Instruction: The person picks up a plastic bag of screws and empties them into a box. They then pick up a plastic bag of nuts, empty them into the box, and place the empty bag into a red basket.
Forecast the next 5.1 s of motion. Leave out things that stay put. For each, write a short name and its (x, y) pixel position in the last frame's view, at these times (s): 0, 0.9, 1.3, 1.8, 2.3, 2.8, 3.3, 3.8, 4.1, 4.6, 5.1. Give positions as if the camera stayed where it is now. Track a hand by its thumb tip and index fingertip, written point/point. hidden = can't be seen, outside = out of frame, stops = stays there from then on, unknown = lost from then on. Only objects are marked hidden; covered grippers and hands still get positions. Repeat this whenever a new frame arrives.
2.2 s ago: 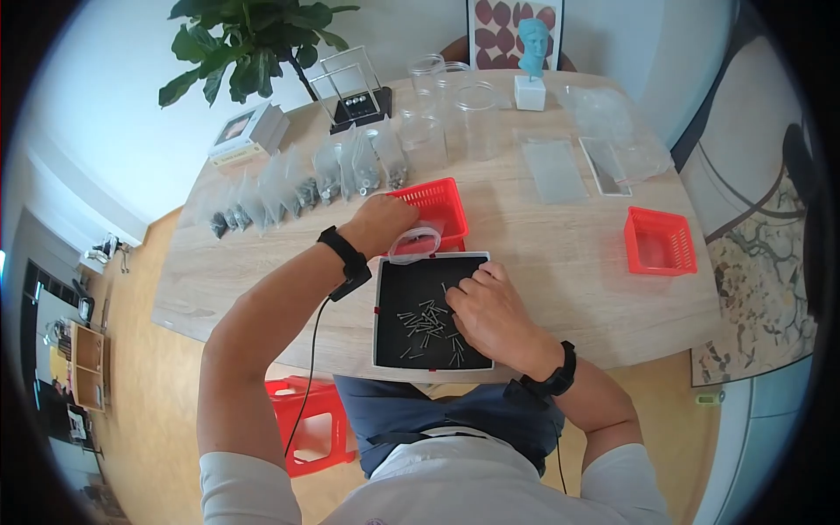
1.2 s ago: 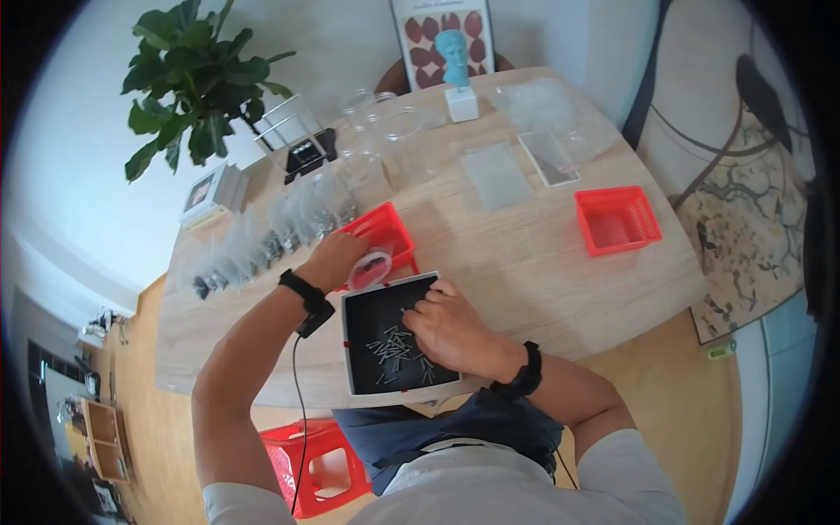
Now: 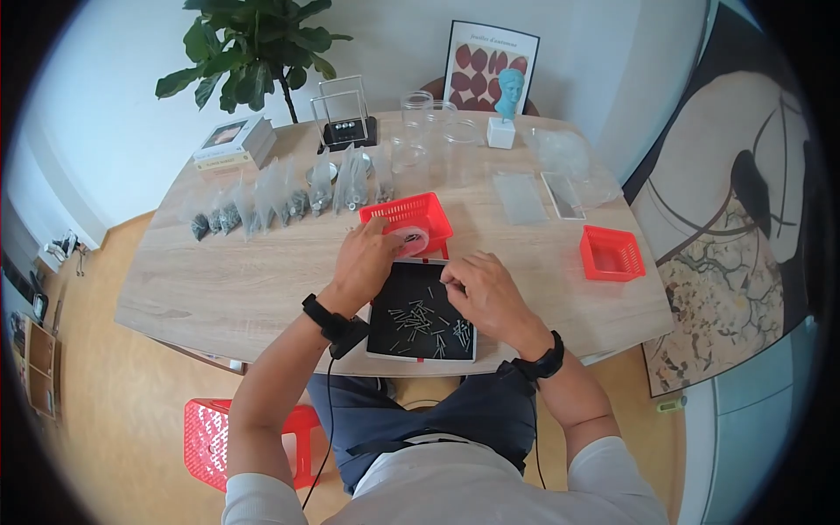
small metal screw: hidden hidden (429, 300) (417, 271) (422, 254) hidden hidden hidden hidden hidden hidden
small metal screw: hidden hidden hidden hidden (411, 298) (401, 263) hidden hidden hidden hidden hidden
small metal screw: hidden hidden hidden hidden hidden hidden hidden (419, 295) (409, 238) (465, 238) hidden
left hand: (392, 244)/(399, 238) (386, 247)/(399, 238) (388, 296)/(396, 290) (398, 321)/(406, 311) (401, 306)/(399, 297) (400, 282)/(398, 267) (399, 321)/(404, 318) (402, 318)/(404, 313) (403, 315)/(407, 313) (393, 272)/(393, 270) (391, 239)/(389, 228)
right hand: (451, 288)/(453, 283) (440, 259)/(432, 248) (435, 294)/(438, 290) (425, 279)/(432, 273) (430, 255)/(436, 256) (424, 298)/(427, 296) (420, 297)/(421, 292) (423, 299)/(431, 293) (409, 244)/(416, 243) (455, 231)/(458, 232) (419, 290)/(422, 281)

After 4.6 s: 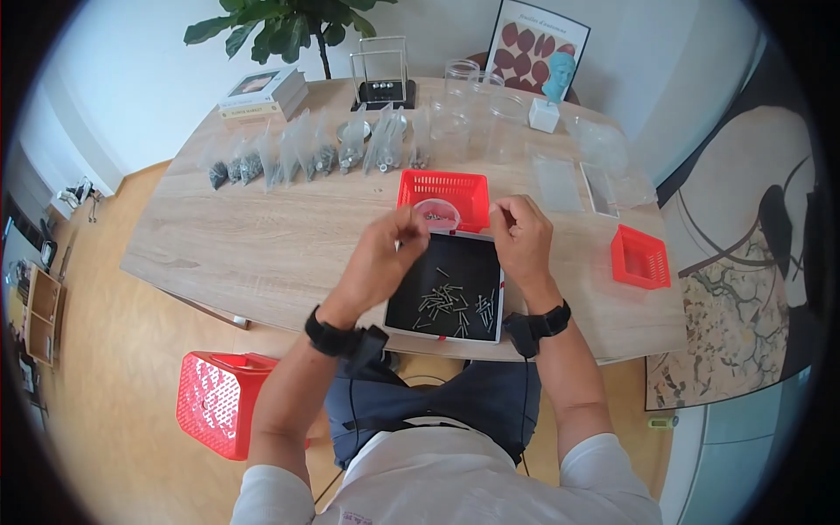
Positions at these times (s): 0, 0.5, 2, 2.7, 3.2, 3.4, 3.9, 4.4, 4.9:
small metal screw: hidden hidden hidden hidden (441, 268) (434, 239) hidden hidden hidden
left hand: (425, 242)/(425, 240) (427, 206)/(427, 194) (436, 334)/(416, 327) (426, 290)/(431, 288) (431, 271)/(431, 267) (424, 242)/(422, 240) (441, 208)/(441, 202) (445, 227)/(448, 216) (416, 283)/(426, 278)
right hand: (495, 208)/(498, 209) (447, 265)/(452, 255) (474, 218)/(482, 223) (461, 286)/(459, 284) (457, 208)/(463, 207) (464, 243)/(471, 240) (469, 286)/(466, 284) (458, 297)/(459, 292) (463, 251)/(465, 250)

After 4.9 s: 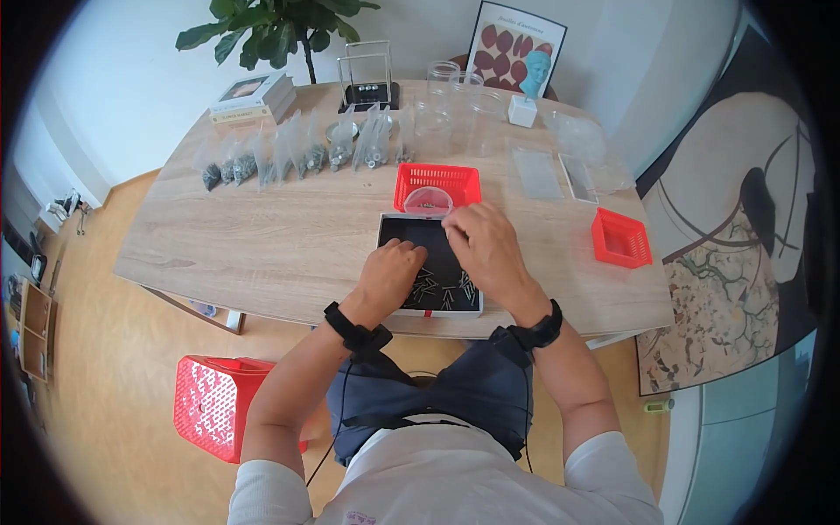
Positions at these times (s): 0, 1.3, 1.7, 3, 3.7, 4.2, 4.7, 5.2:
left hand: (407, 268)/(416, 263) (423, 276)/(427, 267) (424, 275)/(426, 266) (405, 173)/(412, 166) (419, 200)/(420, 200) (422, 193)/(432, 183) (414, 200)/(418, 187) (414, 194)/(417, 182)
right hand: (450, 232)/(452, 231) (454, 290)/(455, 287) (453, 263)/(461, 257) (466, 284)/(461, 283) (459, 293)/(462, 293) (451, 291)/(458, 291) (466, 240)/(472, 241) (454, 209)/(461, 204)

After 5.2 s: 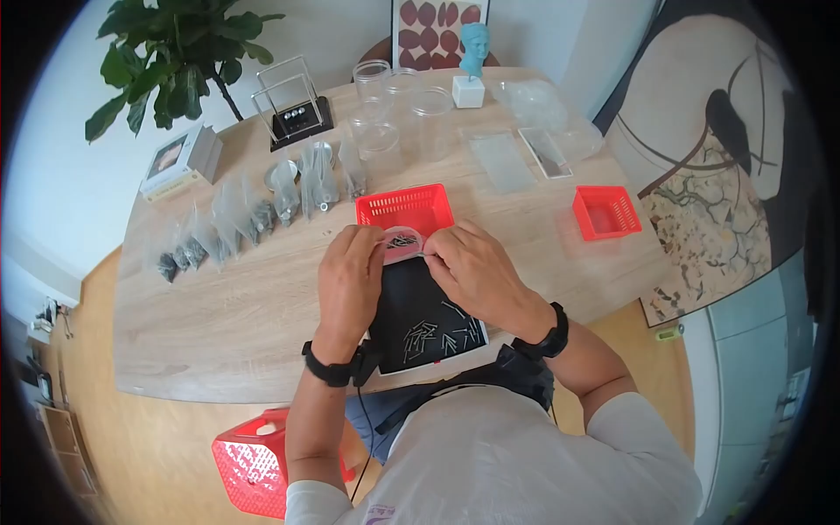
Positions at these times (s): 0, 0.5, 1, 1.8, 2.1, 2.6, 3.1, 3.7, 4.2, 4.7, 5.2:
small metal screw: (424, 255) (398, 241) hidden hidden hidden hidden hidden hidden hidden hidden hidden
left hand: (382, 250)/(381, 237) (408, 340)/(412, 326) (408, 340)/(414, 334) (407, 305)/(404, 296) (424, 315)/(422, 304) (380, 262)/(374, 249) (405, 322)/(407, 313) (403, 316)/(406, 306) (406, 310)/(406, 300) (384, 247)/(382, 236) (414, 346)/(417, 318)
right hand: (432, 259)/(438, 253) (409, 243)/(408, 234) (418, 242)/(420, 233) (449, 309)/(451, 305) (457, 306)/(459, 303) (454, 297)/(454, 292) (421, 294)/(422, 284) (437, 340)/(441, 330) (436, 327)/(441, 318) (414, 248)/(420, 244) (445, 291)/(444, 275)

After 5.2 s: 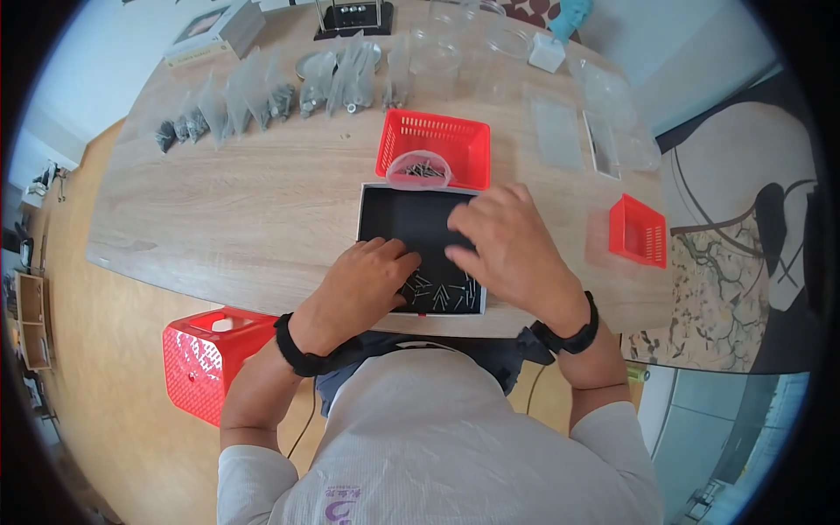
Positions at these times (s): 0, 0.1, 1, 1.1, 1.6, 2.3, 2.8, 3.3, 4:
left hand: (399, 291)/(414, 262) (402, 290)/(418, 261) (403, 291)/(416, 259) (400, 290)/(413, 258) (393, 297)/(408, 264) (401, 297)/(415, 260) (414, 301)/(420, 261) (411, 287)/(417, 259) (413, 268)/(412, 253)
right hand: (458, 243)/(464, 226) (464, 268)/(466, 247) (466, 289)/(458, 261) (458, 285)/(450, 257) (460, 280)/(454, 252) (463, 274)/(462, 259) (458, 287)/(462, 273) (441, 279)/(446, 272) (446, 269)/(460, 267)

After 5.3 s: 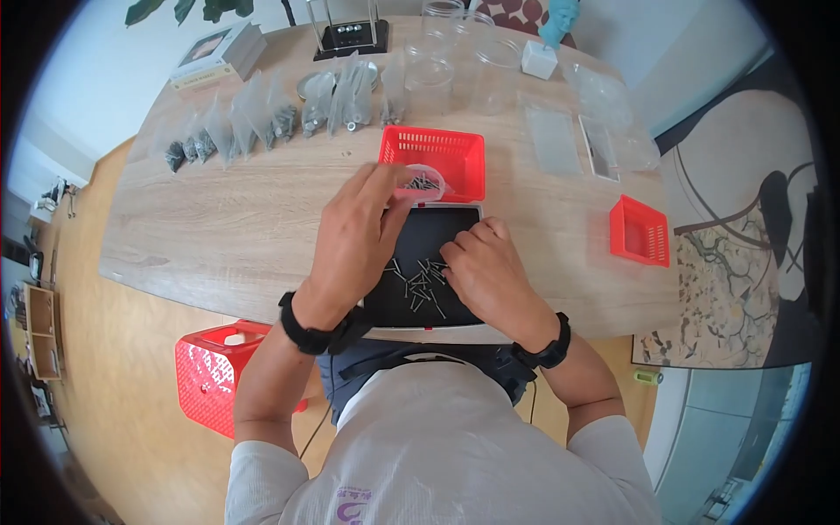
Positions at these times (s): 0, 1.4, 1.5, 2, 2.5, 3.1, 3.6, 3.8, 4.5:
small metal screw: hidden hidden hidden hidden hidden (438, 256) (419, 176) hidden hidden
left hand: (405, 204)/(406, 182) (399, 271)/(403, 265) (399, 271)/(403, 265) (396, 227)/(396, 217) (405, 179)/(405, 168) (412, 285)/(422, 273) (413, 285)/(416, 279) (413, 286)/(417, 280) (398, 196)/(401, 176)
right hand: (453, 267)/(451, 255) (434, 181)/(436, 178) (430, 182)/(434, 178) (433, 287)/(433, 264) (434, 289)/(435, 276) (445, 259)/(449, 254) (430, 179)/(425, 165) (428, 176)/(421, 158) (441, 299)/(443, 284)

